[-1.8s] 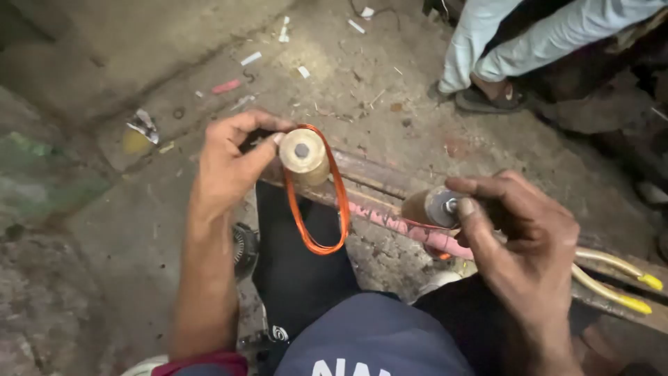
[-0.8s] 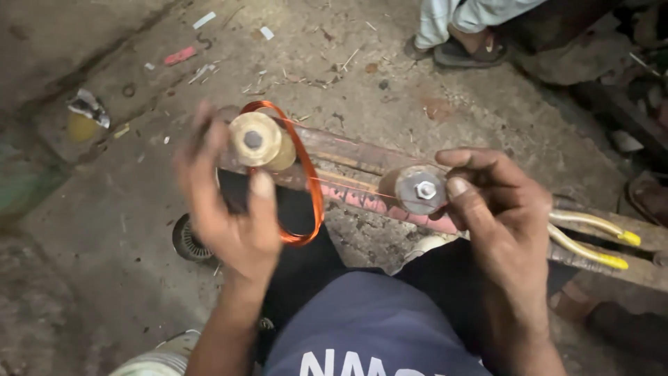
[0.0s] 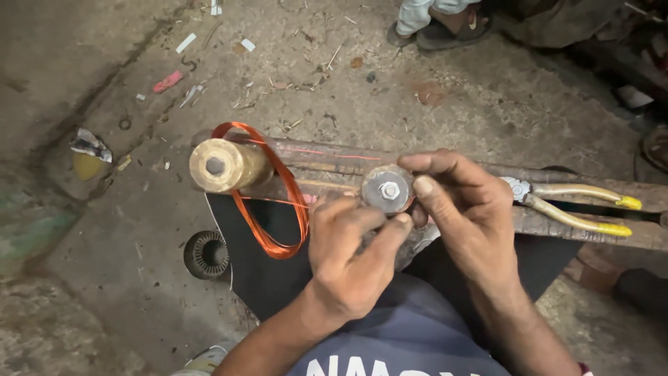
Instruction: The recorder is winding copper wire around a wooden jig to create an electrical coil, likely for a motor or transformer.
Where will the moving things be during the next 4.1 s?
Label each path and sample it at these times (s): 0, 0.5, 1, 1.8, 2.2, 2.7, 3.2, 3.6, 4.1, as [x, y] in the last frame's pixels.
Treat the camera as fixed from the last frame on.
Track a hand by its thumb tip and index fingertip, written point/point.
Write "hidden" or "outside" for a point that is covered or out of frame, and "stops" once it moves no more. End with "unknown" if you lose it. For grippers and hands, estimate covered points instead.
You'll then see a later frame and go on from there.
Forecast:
wooden winding jig with two pegs: [388, 184] [387, 185] [389, 186] [390, 199] [397, 190] [406, 197] [389, 215] [395, 220] [391, 210]
thin copper wire strand: [339, 155] [337, 158] [340, 157] [329, 212] [331, 211] [339, 218] [309, 215] [310, 210] [307, 202]
left hand: [402, 228]/[406, 216] [401, 228]/[406, 224] [396, 230]/[409, 222] [399, 230]/[350, 180] [393, 214]/[378, 162] [400, 218]/[379, 164] [399, 227]/[376, 177] [399, 225]/[377, 177] [393, 215]/[372, 173]
right hand: [419, 184]/[407, 166] [408, 205]/[405, 170] [413, 203]/[405, 168] [427, 220]/[423, 173] [408, 220]/[412, 174] [431, 209]/[422, 189] [407, 256]/[400, 204] [441, 208]/[447, 189] [424, 187]/[411, 168]

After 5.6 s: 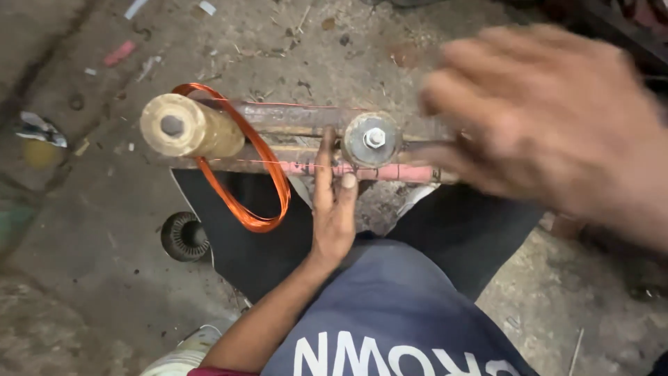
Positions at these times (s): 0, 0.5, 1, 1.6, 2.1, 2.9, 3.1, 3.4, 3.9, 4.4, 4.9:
wooden winding jig with two pegs: [374, 144] [381, 142] [383, 148] [377, 151] [378, 145] [374, 156] [365, 156] [360, 154] [361, 148] [370, 153] [369, 144]
yellow-handled pliers: hidden [524, 152] [485, 107] [434, 90] [451, 84] [455, 110] [444, 101] [475, 121] [466, 143] [475, 120] [438, 146]
thin copper wire strand: [303, 175] [306, 173] [304, 177] hidden hidden hidden [321, 161] [308, 152] [313, 144] [312, 160] hidden
left hand: [356, 175]/[328, 131] [343, 174]/[337, 136] [364, 174]/[341, 138] [362, 178]/[341, 140] [360, 165]/[330, 126] [368, 179]/[341, 141] [365, 178]/[340, 138] [360, 172]/[331, 135] [359, 170]/[333, 128] [369, 174]/[341, 136] [362, 162]/[334, 127]
right hand: [437, 161]/[456, 110] [563, 200]/[569, 159] [522, 92]/[497, 54] [496, 4]/[450, 7] [541, 8]/outside [520, 82]/[476, 35] [495, 65]/[469, 35] [519, 115]/[509, 97] [507, 154]/[518, 156] [522, 110]/[517, 83] [499, 174]/[485, 133]

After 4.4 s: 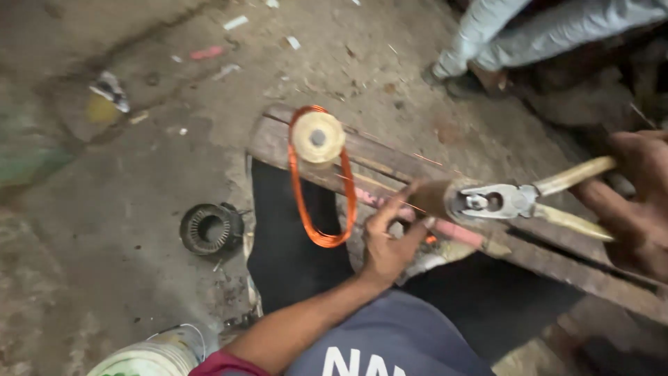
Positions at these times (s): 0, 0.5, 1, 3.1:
wooden winding jig with two pegs: [438, 204] [439, 196] [446, 190] [446, 190]
yellow-handled pliers: [534, 203] [507, 215] [541, 211] [566, 218]
left hand: [430, 223]/[416, 182] [426, 210]/[410, 172] [429, 254]/[404, 184] [507, 194]/[474, 187]
right hand: [581, 206]/[579, 182] [557, 257]/[552, 217] [548, 253]/[566, 211] unknown

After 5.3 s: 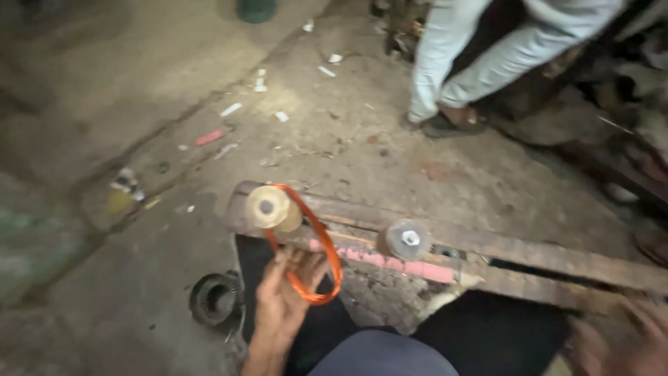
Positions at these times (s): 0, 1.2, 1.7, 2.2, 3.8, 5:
wooden winding jig with two pegs: [417, 251] [371, 203] [388, 175] [384, 189] [404, 194] [414, 200]
tied copper wire coil: [305, 245] hidden [428, 191] [429, 202] [428, 237] [463, 227]
thin copper wire strand: hidden hidden hidden hidden [489, 230] [517, 213]
right hand: [507, 318]/[543, 261] [361, 264]/[410, 228] [322, 215]/[351, 203] [371, 245]/[360, 229] [530, 221]/[514, 220] [469, 345]/[476, 340]

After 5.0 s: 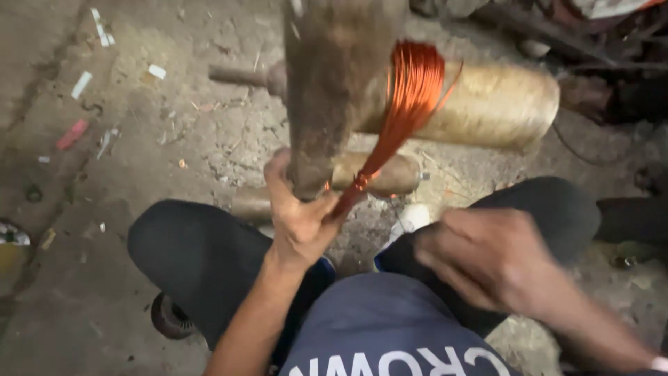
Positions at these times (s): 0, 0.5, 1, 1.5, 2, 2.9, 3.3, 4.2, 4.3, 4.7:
wooden winding jig with two pegs: [329, 110] [331, 111] [351, 110] [365, 90] [364, 87] [362, 72] [368, 84] [374, 61] [375, 60] [365, 66]
tied copper wire coil: [395, 125] [393, 146] [398, 165] [407, 148] [410, 136] [402, 128] [403, 145] [406, 124] [407, 126] [399, 118]
thin copper wire strand: [452, 89] [507, 132] [510, 155] [521, 143] [527, 132] [513, 121] [519, 146] [514, 123] [531, 123] [506, 117]
left hand: [353, 194]/[347, 183] [359, 197]/[344, 184] [363, 208]/[349, 209] [360, 199]/[352, 195] [367, 200]/[361, 186] [366, 194]/[362, 173] [363, 201]/[359, 183] [367, 192]/[367, 167] [370, 193]/[366, 169] [364, 194]/[361, 167]
right hand: [426, 255]/[433, 247] [425, 80]/[427, 83] outside [628, 85]/[600, 87] [479, 263]/[491, 242] [412, 193]/[405, 165] outside [416, 282]/[431, 275] [521, 196]/[528, 177] [383, 244]/[390, 238]

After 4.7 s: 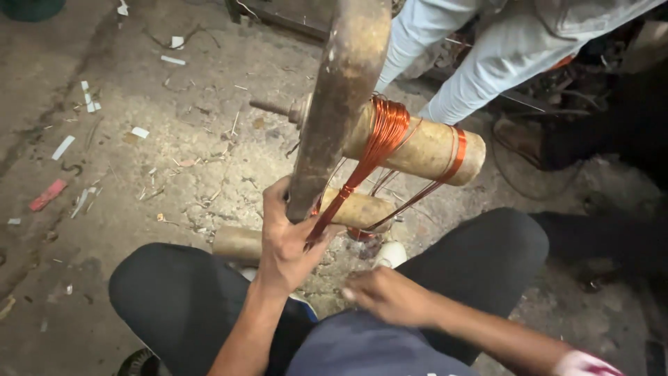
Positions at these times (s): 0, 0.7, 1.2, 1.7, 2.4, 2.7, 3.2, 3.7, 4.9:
wooden winding jig with two pegs: [334, 120] [331, 122] [331, 118] [335, 121] [330, 118] [340, 118] [349, 120] [337, 114] [348, 117]
tied copper wire coil: [365, 162] [365, 166] [364, 165] [368, 168] [363, 164] [374, 171] [380, 176] [368, 164] [377, 172]
thin copper wire strand: [456, 159] [457, 166] [452, 161] [457, 165] [456, 160] [466, 170] [471, 177] [464, 161] [471, 173]
right hand: [361, 280]/[367, 273] [423, 318]/[428, 301] [379, 318]/[385, 312] [357, 274]/[365, 278] [416, 326]/[416, 313] [416, 134]/[414, 135] [478, 49]/[483, 30] [531, 110]/[530, 117] [485, 59]/[485, 65]

